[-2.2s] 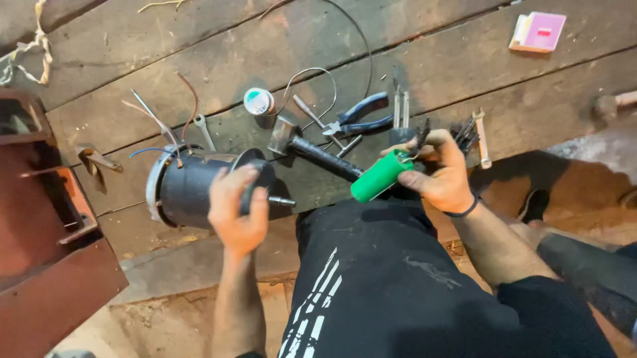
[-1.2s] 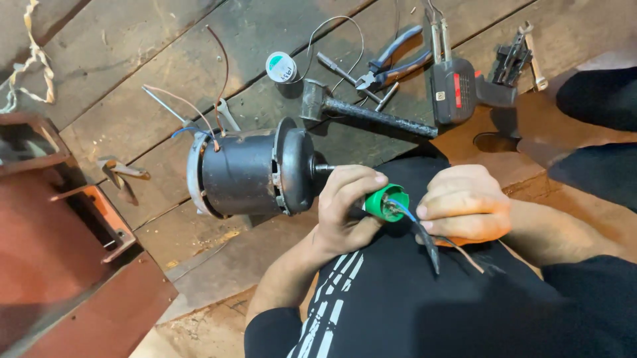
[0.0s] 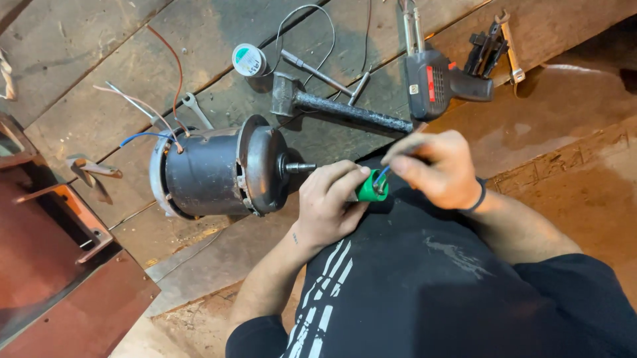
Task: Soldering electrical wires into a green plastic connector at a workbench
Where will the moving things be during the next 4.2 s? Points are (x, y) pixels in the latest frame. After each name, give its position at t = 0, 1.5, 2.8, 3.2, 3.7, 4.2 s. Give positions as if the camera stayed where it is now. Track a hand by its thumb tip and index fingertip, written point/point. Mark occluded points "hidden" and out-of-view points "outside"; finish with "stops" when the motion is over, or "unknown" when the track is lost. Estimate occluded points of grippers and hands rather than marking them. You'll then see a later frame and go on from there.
green cylindrical connector with wires: (370, 186) (358, 171) (432, 176) (387, 187) (344, 171) (347, 154)
black soldering gun with red label: (429, 85) (429, 85) (426, 88) (423, 91) (423, 86) (415, 89)
left hand: (370, 192)/(368, 169) (370, 176)/(362, 157) (454, 178)/(430, 155) (408, 193)/(388, 168) (364, 183)/(354, 154) (366, 167)/(360, 139)
right hand: (391, 159)/(386, 161) (472, 122)/(471, 71) (457, 104)/(458, 73) (452, 113)/(455, 80) (450, 90)/(450, 87) (445, 89)/(444, 84)

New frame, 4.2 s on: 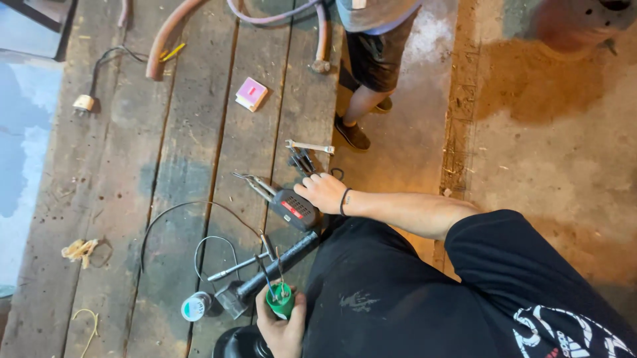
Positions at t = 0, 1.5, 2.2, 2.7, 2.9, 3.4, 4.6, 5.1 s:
green cylindrical connector with wires: (281, 300) (281, 283) (283, 282) (284, 281) (285, 281) (284, 282) (275, 275) (285, 210)
black soldering gun with red label: (295, 209) (295, 210) (294, 210) (293, 210) (294, 209) (294, 210) (315, 202) (376, 173)
left hand: (300, 293)/(279, 282) (302, 276)/(284, 267) (303, 277)/(285, 267) (304, 277)/(285, 266) (305, 276)/(286, 267) (304, 276)/(286, 267) (277, 272)/(271, 267) (294, 215)/(276, 206)
right hand: (307, 192)/(303, 192) (311, 196)/(301, 191) (313, 197)/(301, 190) (311, 198)/(300, 190) (312, 198)/(300, 190) (311, 198)/(300, 190) (320, 218)/(305, 194) (382, 205)/(371, 199)

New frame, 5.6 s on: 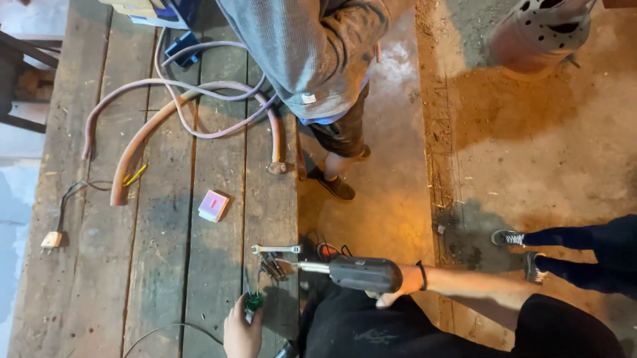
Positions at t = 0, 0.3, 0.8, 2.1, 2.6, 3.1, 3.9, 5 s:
green cylindrical connector with wires: (254, 302) (258, 307) (259, 316) outside outside outside (289, 331) (266, 317)
black soldering gun with red label: (363, 275) (379, 279) (376, 326) (362, 335) (352, 329) (363, 316) (363, 308) (358, 304)
left hand: (259, 309)/(246, 294) (262, 315)/(254, 295) (267, 325)/(253, 313) outside unknown
right hand: (380, 306)/(365, 292) (392, 315)/(369, 293) outside/(369, 335) outside outside/(372, 355) (385, 349)/(375, 335) (385, 342)/(357, 312) (377, 340)/(348, 307)

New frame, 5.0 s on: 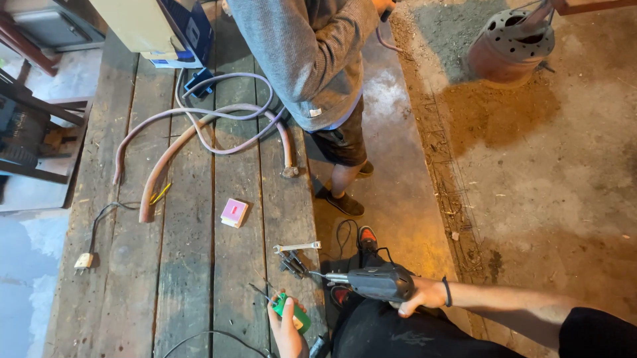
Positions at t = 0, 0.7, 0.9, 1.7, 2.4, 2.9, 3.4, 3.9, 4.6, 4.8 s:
green cylindrical connector with wires: (292, 312) (285, 303) (285, 308) (285, 317) (288, 322) (283, 326) stops
black soldering gun with red label: (380, 284) (384, 285) (386, 286) (394, 283) (384, 280) (379, 283) (365, 289) (362, 287) stops
left hand: (288, 298)/(282, 292) (290, 301)/(281, 291) (284, 304)/(277, 294) (266, 317)/(264, 313) (268, 324)/(274, 331) (269, 342)/(272, 339) (276, 338)/(277, 337) stops
right hand: (403, 314)/(371, 291) (406, 316)/(374, 291) (407, 315)/(378, 295) (397, 319)/(390, 295) (399, 310)/(384, 307) (397, 311)/(378, 310) (379, 319)/(371, 316) (377, 317)/(367, 314) stops

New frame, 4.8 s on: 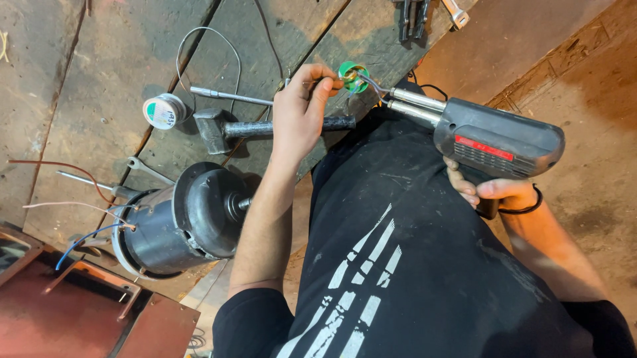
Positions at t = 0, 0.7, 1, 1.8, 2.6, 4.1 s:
left hand: (326, 81)/(333, 78) (327, 93)/(338, 88) (343, 85)/(342, 81) (344, 83)/(345, 81) (348, 73)/(350, 70) (348, 77)/(348, 72)

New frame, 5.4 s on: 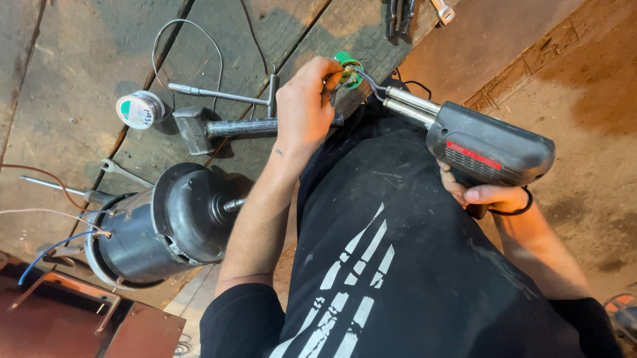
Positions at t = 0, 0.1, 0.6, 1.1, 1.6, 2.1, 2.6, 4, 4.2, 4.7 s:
black soldering gun with red label: (488, 146) (487, 146) (487, 146) (489, 145) (487, 146) (488, 144) (489, 144) (478, 157) (483, 150) (485, 149)
left hand: (323, 92)/(337, 74) (323, 91)/(337, 73) (323, 92)/(337, 75) (324, 93)/(337, 83) (320, 97)/(333, 84) (328, 87)/(336, 80) (339, 77)/(334, 80) stops
right hand: (469, 194)/(445, 167) (469, 193)/(446, 167) (469, 194)/(445, 167) (469, 194)/(446, 167) (467, 195)/(444, 167) (467, 194)/(446, 167) (467, 194)/(445, 165) (454, 201)/(432, 158) (462, 199)/(441, 168) (464, 197)/(441, 168)

